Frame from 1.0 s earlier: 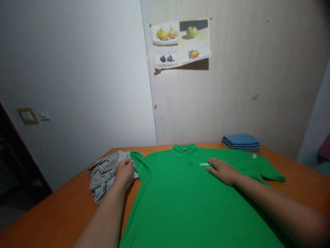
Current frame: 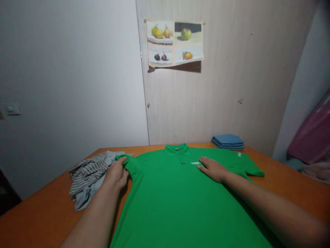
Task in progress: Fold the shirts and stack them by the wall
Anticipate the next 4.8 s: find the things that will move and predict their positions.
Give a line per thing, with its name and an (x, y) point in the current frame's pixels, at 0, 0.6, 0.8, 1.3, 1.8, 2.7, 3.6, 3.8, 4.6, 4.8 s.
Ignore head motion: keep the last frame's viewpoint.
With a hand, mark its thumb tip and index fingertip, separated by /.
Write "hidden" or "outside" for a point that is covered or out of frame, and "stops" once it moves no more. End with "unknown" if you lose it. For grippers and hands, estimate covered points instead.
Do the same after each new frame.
left hand: (129, 158)/(127, 158) (132, 158)/(130, 158) (132, 160)/(127, 156) (149, 163)/(146, 151) (146, 169)/(146, 170) (137, 184)/(138, 184) (149, 182)/(149, 183) (149, 175)/(149, 178) (162, 165)/(156, 160) (160, 157)/(157, 158)

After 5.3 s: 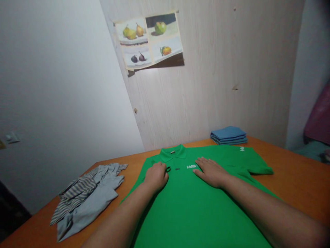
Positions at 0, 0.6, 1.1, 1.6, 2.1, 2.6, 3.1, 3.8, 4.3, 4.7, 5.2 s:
green polo shirt: (186, 204) (185, 204) (185, 203) (184, 202) (184, 206) (186, 212) (186, 211) (187, 209) (187, 209) (189, 207) (192, 203)
left hand: (167, 174)/(165, 174) (152, 159)/(152, 160) (161, 167)/(154, 162) (160, 164)/(152, 160) (153, 184)/(146, 174) (151, 201)/(149, 187) (170, 208)/(161, 187) (181, 200)/(171, 183) unknown

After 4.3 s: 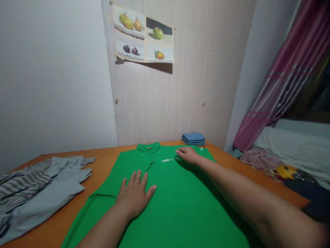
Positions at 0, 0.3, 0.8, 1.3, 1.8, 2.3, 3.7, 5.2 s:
right hand: (177, 152)/(177, 155) (198, 152)/(200, 157) (210, 152)/(213, 154) (205, 153)/(207, 155) (194, 138)/(195, 138) (167, 162)/(171, 162) (169, 163)/(170, 158) (175, 146)/(174, 146)

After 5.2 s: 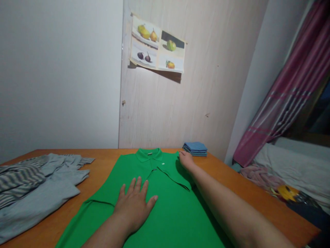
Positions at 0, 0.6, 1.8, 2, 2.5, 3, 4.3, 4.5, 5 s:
right hand: (178, 154)/(176, 153) (171, 159)/(175, 158) unknown

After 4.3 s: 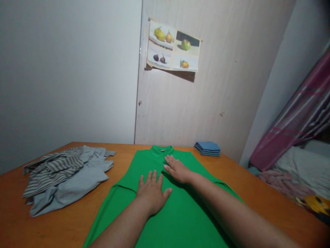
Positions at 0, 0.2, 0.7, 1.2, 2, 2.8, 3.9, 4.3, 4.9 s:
green polo shirt: (169, 199) (169, 200) (168, 199) (167, 201) (167, 201) (167, 201) (169, 194) (172, 206) (173, 193)
right hand: (164, 169)/(165, 160) (160, 174)/(161, 166) (177, 175)/(180, 165) unknown

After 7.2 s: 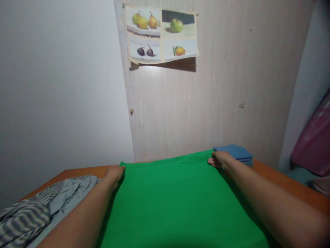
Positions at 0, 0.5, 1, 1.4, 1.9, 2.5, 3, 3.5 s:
right hand: (212, 155)/(210, 155) (213, 154)/(211, 153) (195, 151)/(198, 156) (174, 170)/(175, 164) stops

